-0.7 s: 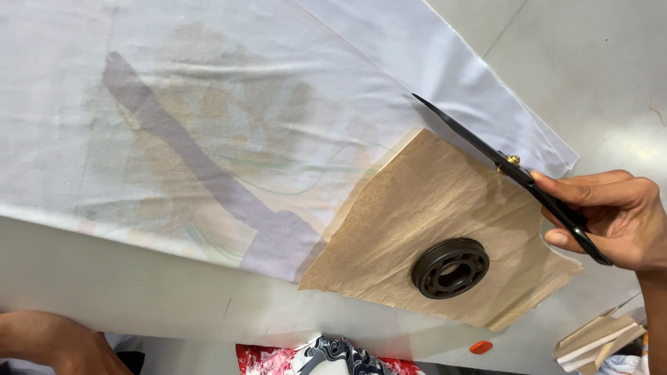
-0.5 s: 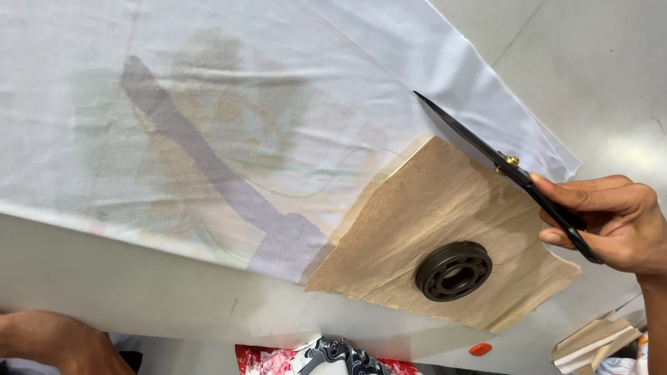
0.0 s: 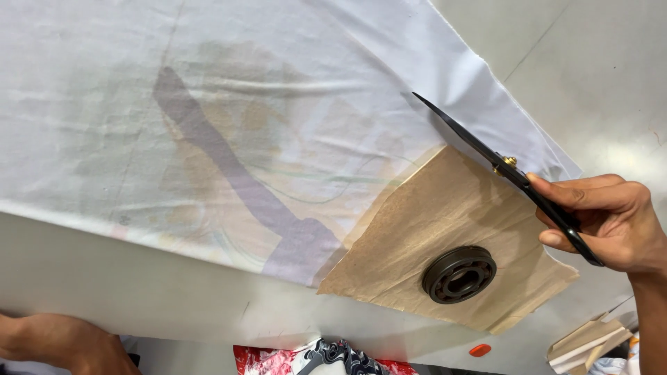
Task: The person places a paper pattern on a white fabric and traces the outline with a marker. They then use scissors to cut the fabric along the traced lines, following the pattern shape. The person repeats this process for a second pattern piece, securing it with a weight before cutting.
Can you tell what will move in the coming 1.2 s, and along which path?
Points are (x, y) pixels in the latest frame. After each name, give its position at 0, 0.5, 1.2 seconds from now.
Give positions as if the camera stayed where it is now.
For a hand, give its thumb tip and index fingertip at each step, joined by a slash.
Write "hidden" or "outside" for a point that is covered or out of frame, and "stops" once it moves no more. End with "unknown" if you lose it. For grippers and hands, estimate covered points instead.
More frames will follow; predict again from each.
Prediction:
black tailor's scissors: (509, 172) (501, 162) (486, 149)
right hand: (538, 240)/(534, 172) (538, 236)/(530, 163) (518, 224)/(514, 153)

